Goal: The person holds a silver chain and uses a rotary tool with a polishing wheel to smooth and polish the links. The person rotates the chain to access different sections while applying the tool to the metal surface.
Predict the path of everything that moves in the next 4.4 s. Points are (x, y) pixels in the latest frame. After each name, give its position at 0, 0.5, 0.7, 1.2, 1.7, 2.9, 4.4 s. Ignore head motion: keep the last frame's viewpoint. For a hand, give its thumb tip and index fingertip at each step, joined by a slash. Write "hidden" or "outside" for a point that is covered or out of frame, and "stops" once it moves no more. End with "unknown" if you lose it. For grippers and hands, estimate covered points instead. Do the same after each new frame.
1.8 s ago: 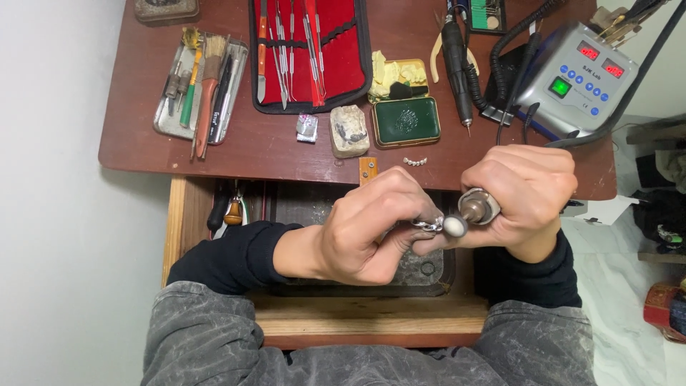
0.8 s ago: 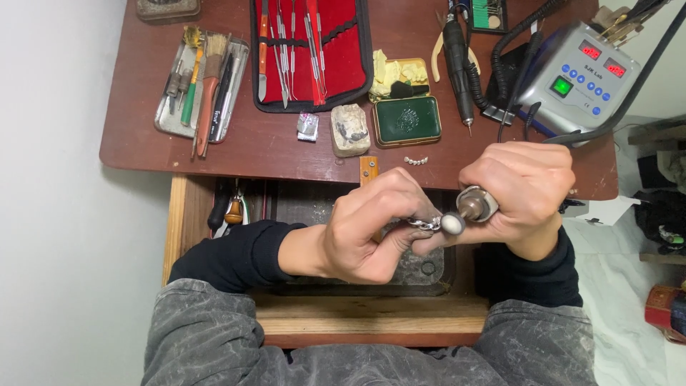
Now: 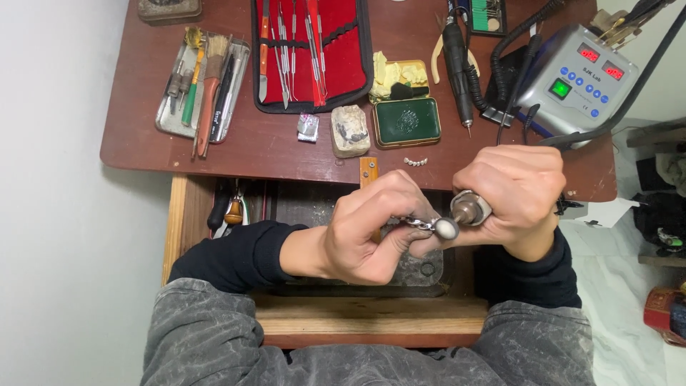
silver link chain: (419, 223) (418, 226) (422, 228) (420, 228) (421, 226) (432, 206) (441, 204)
rotary tool with white polishing wheel: (468, 209) (466, 213) (477, 207) (469, 207) (476, 204) (517, 250) (516, 235)
left hand: (421, 218)/(425, 218) (423, 221)/(424, 218) (420, 221)/(424, 221) (420, 224)/(423, 221) (418, 219)/(422, 219) (440, 215)/(438, 200) (435, 206)/(439, 196)
right hand: (419, 254)/(464, 192) (420, 253)/(461, 196) (419, 247)/(473, 191) (415, 259)/(471, 194) (414, 257)/(473, 188) (462, 229)/(457, 203) (455, 223)/(460, 203)

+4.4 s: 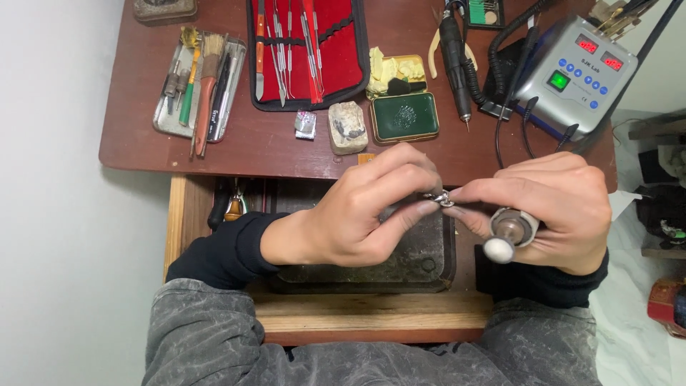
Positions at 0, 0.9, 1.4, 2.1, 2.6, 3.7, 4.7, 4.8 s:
silver link chain: (437, 198) (413, 196) (435, 191) (436, 197) (428, 203) (426, 213) (425, 206) (423, 204)
rotary tool with white polishing wheel: (512, 228) (514, 215) (506, 221) (522, 219) (493, 201) (472, 195) (473, 193) (468, 196)
left hand: (431, 201)/(435, 190) (423, 204)/(425, 192) (427, 192)/(435, 179) (427, 206)/(436, 195) (425, 213)/(428, 199) (429, 219)/(428, 208) (424, 212)/(424, 199) (423, 211)/(425, 198)
right hand: (451, 217)/(457, 197) (441, 190)/(465, 167) (438, 206)/(456, 188) (445, 204)/(471, 176) (418, 230)/(484, 187) (416, 247)/(468, 180) (413, 235)/(467, 178) (413, 239)/(463, 179)

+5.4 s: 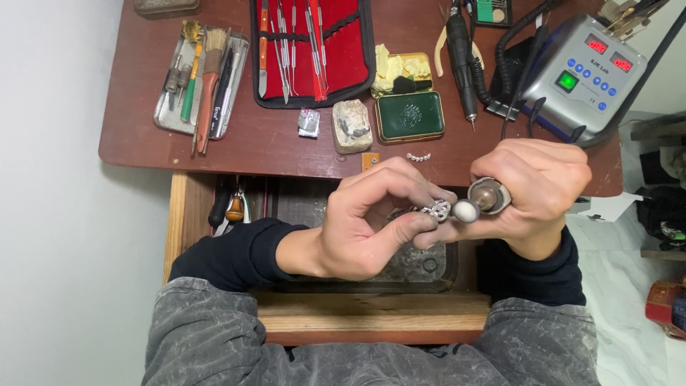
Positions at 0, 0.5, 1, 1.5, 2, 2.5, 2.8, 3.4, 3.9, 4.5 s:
left hand: (431, 216)/(432, 202) (433, 217)/(435, 204) (432, 216)/(433, 203) (432, 218)/(433, 204) (430, 219)/(431, 206) (432, 222)/(435, 208) (431, 220)/(435, 207) (429, 222)/(431, 211) (429, 223)/(436, 214) (430, 228)/(429, 216)

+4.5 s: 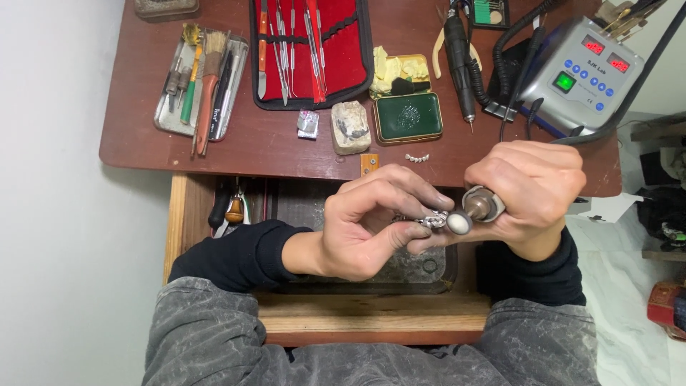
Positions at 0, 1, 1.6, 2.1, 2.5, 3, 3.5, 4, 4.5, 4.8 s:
silver link chain: (432, 220) (431, 220) (428, 212) (435, 222) (438, 205) (440, 210) (439, 214) stops
rotary tool with white polishing wheel: (481, 205) (477, 206) (486, 203) (516, 212) (500, 207) (485, 198) stops
left hand: (426, 227)/(425, 216) (425, 227)/(422, 216) (415, 220)/(418, 210) (432, 237)/(434, 217) (439, 219)/(432, 204) (434, 217)/(437, 208) (434, 216)/(432, 210) stops
right hand: (422, 240)/(477, 188) (424, 239)/(470, 187) (422, 230)/(479, 185) (479, 236)/(497, 189) (428, 236)/(487, 188) (428, 243)/(478, 184) (424, 247)/(476, 186) (423, 250)/(473, 184) (423, 249)/(483, 190) (423, 245)/(476, 187)

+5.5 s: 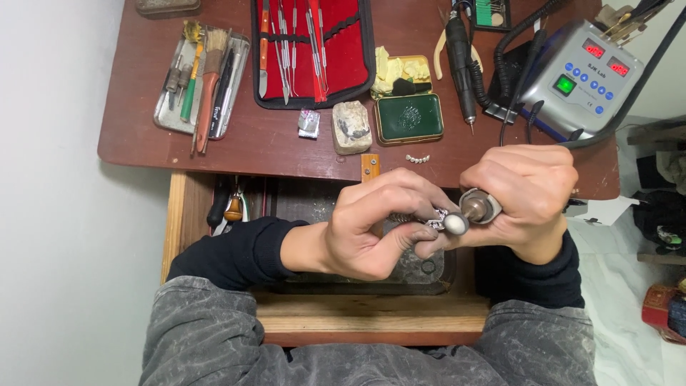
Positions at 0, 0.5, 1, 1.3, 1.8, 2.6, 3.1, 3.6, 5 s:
left hand: (433, 220)/(429, 217) (431, 217)/(431, 219) (430, 220)/(428, 217) (426, 218)/(424, 213) (421, 218)/(420, 212) (420, 217)/(422, 209) (419, 217)/(421, 209) (420, 220)/(420, 212) (417, 222)/(421, 212)
right hand: (423, 254)/(473, 190) (429, 242)/(478, 188) (420, 249)/(473, 190) (421, 246)/(475, 191) (417, 240)/(474, 192) (410, 250)/(476, 199) (418, 242)/(469, 194) (415, 248)/(466, 196) (410, 249)/(468, 194)

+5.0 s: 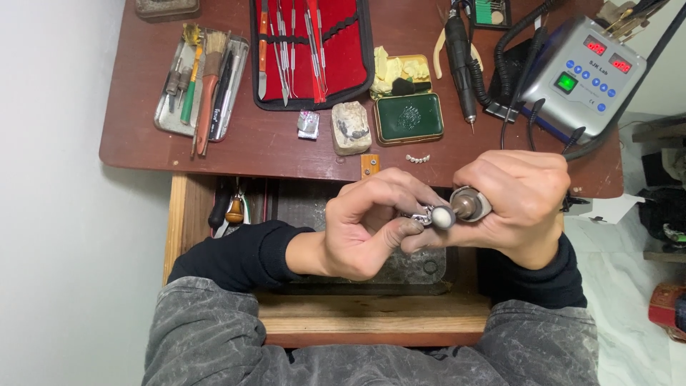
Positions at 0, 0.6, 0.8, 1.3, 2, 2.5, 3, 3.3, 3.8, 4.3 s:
right hand: (409, 249)/(466, 194) (421, 243)/(464, 189) (409, 247)/(464, 194) (414, 243)/(464, 189) (417, 239)/(463, 189) (418, 238)/(467, 187) (415, 242)/(467, 187) (421, 239)/(465, 187) (422, 236)/(467, 186) (424, 233)/(465, 188)

